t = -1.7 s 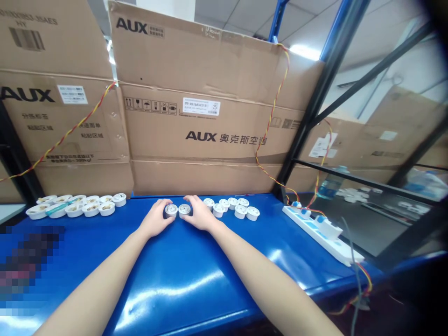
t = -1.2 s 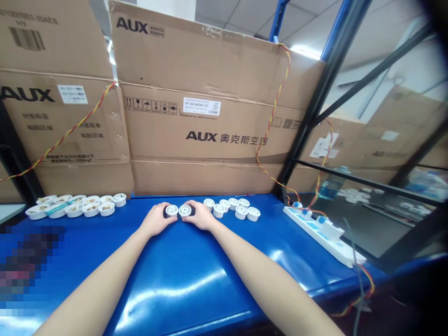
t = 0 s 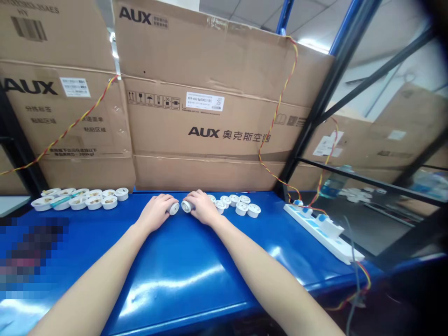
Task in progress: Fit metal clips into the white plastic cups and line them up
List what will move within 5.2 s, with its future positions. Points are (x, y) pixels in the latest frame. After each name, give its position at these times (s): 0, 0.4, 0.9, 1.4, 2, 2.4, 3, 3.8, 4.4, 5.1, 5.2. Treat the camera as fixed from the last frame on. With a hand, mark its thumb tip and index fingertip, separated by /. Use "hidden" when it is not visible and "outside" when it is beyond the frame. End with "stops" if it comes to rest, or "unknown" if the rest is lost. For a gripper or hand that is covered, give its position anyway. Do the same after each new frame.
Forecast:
white plastic cup: (174, 208) (174, 210) (168, 199) (174, 190) stops
white plastic cup: (186, 206) (185, 209) (186, 201) (185, 190) stops
white plastic cup: (211, 199) (211, 199) (211, 199) (201, 200) (189, 202) (181, 203) (170, 204) (158, 200) (164, 190) stops
white plastic cup: (219, 205) (219, 205) (219, 205) hidden hidden hidden (189, 204) (198, 198) (195, 190) stops
white plastic cup: (225, 201) (225, 201) (225, 201) (225, 201) (225, 201) (225, 201) (225, 201) (225, 201) (225, 201) (206, 202) (204, 202)
left hand: (170, 211)/(180, 204) (171, 210)/(180, 210) (167, 205)/(165, 207) (178, 212)/(179, 203) (184, 218)/(190, 211) (173, 209)/(182, 200) (167, 209)/(176, 196) (160, 204)/(154, 191) (164, 207)/(163, 204) (180, 222)/(189, 213) (180, 222)/(189, 215)
right hand: (191, 209)/(183, 203) (188, 208)/(180, 207) (189, 206)/(189, 204) (197, 200)/(202, 189) (188, 205)/(188, 193) (188, 201)/(187, 200) (192, 209)/(187, 197) (194, 204)/(201, 191) (196, 204)/(199, 199) (198, 204)/(201, 198) (195, 207)/(193, 203)

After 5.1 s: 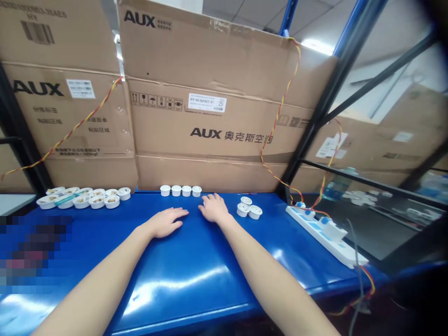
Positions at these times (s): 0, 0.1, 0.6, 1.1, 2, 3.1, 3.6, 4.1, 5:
white plastic cup: (208, 203) (205, 203) (190, 204) (172, 205) (167, 201) (163, 196) stops
white plastic cup: hidden hidden hidden (191, 205) (196, 202) (197, 196) stops
white plastic cup: (243, 210) (243, 210) (243, 210) (243, 210) (243, 210) hidden hidden hidden (184, 209)
white plastic cup: (246, 201) (246, 201) (246, 201) (246, 201) (246, 201) hidden hidden hidden (194, 211)
left hand: (181, 223)/(190, 213) (181, 222)/(190, 216) (172, 212)/(184, 203) (176, 210)/(176, 202) (169, 207)/(168, 195) (199, 232)/(200, 215) (197, 236)/(203, 224) (192, 233)/(197, 227) (180, 215)/(185, 204)
right hand: (199, 205)/(202, 199) (196, 207)/(194, 203) (193, 208)/(188, 200) (189, 211)/(189, 197) (194, 208)/(199, 199) (224, 196)/(235, 188) (218, 203)/(225, 195) (218, 214)/(218, 200) (191, 215)/(190, 201)

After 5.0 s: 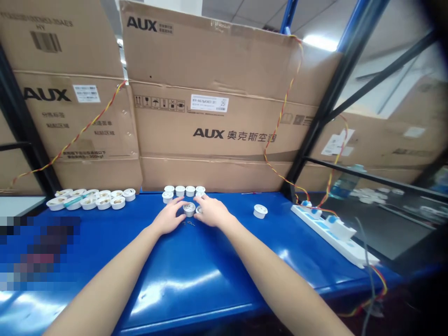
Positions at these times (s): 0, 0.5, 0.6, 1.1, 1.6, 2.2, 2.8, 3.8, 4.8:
white plastic cup: (189, 209) (181, 208) (180, 208) (182, 205) (178, 204) (179, 197) stops
white plastic cup: (199, 211) (195, 208) (194, 208) (193, 206) (193, 206) (190, 200) stops
white plastic cup: (260, 211) (260, 211) (260, 211) (260, 211) (260, 211) (260, 211) (260, 211) (204, 207) (202, 197)
left hand: (185, 215)/(190, 204) (183, 211)/(180, 206) (183, 212)/(182, 203) (180, 207)/(189, 201) (177, 210)/(180, 200) (181, 211)/(183, 206) (182, 213)/(189, 207) (181, 213)/(191, 213) (180, 215)/(190, 213)
right hand: (196, 215)/(194, 201) (194, 218)/(194, 200) (193, 218)/(193, 203) (197, 207)/(188, 203) (193, 214)/(197, 205) (194, 210)/(191, 206) (221, 194)/(227, 189) (200, 217)/(200, 204) (203, 204)/(200, 191)

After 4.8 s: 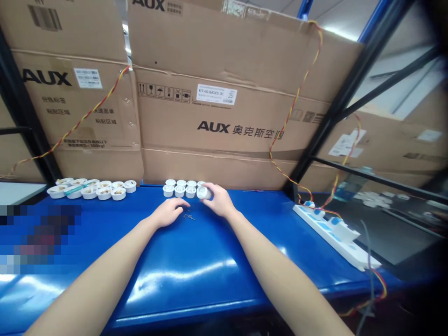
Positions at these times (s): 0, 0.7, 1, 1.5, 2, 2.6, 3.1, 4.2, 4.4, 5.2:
white plastic cup: (203, 192) (211, 192) (212, 192) (212, 192) (212, 192) (212, 192) (212, 192) (202, 190) (184, 200) (180, 197)
left hand: (181, 209)/(190, 208) (185, 215)/(197, 211) (185, 212)/(196, 216) (177, 208)/(183, 207) (177, 208)/(184, 208) (179, 209)/(184, 208) (179, 209)/(184, 208) (184, 205)/(187, 191) (189, 207)/(189, 189) (184, 203)/(183, 190)
right hand: (204, 199)/(201, 185) (215, 200)/(217, 190) (207, 196)/(204, 196) (197, 208)/(196, 209) (196, 209)/(195, 209) (196, 209)/(196, 210) (196, 209)/(196, 210) (203, 194)/(201, 191) (189, 207)/(184, 203) (196, 220)/(196, 221)

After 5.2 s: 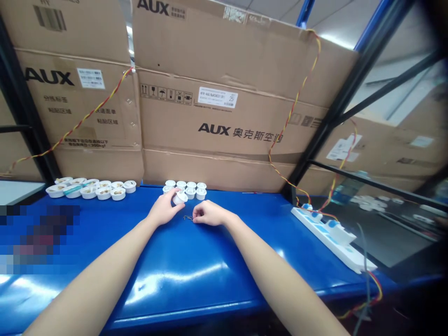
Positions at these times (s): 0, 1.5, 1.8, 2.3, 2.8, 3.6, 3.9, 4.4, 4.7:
white plastic cup: (167, 189) (167, 189) (167, 189) (167, 189) (167, 189) (169, 191) (167, 194) (179, 204) (179, 205)
white plastic cup: (180, 198) (187, 204) (186, 203) (187, 202) (187, 200) (216, 190) (222, 196) stops
small metal clip: (193, 219) (191, 202) (192, 201) hidden hidden hidden hidden hidden hidden
left hand: (183, 204)/(183, 191) (188, 210)/(191, 197) (188, 211)/(189, 197) (189, 210)/(191, 197) (189, 206)/(190, 194) (176, 200)/(175, 188) (171, 200)/(168, 196) (182, 209)/(179, 206) (184, 206)/(181, 198)
right hand: (195, 221)/(195, 222) (192, 201)/(193, 202) (193, 201)/(194, 201) (190, 201)/(193, 202) (188, 197)/(193, 199) (210, 190)/(214, 187) (217, 198)/(224, 191) (196, 221)/(196, 219) (195, 221)/(195, 221)

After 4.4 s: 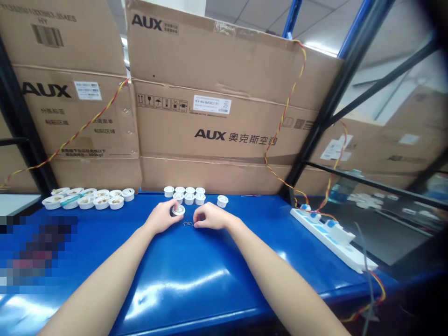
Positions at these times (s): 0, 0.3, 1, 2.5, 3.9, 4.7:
white plastic cup: (178, 210) (178, 211) (178, 210) (181, 210) (184, 210) (199, 201)
small metal clip: hidden (192, 224) (195, 223) (188, 205) (188, 207) hidden
left hand: (182, 216)/(178, 212) (183, 212)/(180, 204) (183, 208)/(183, 208) (188, 207)/(189, 209) (187, 215)/(187, 205) (185, 208)/(183, 199)
right hand: (196, 226)/(196, 225) (195, 227)/(195, 227) (198, 224)/(197, 225) (189, 205)/(190, 208) (188, 209)/(190, 211) (196, 205)/(200, 195)

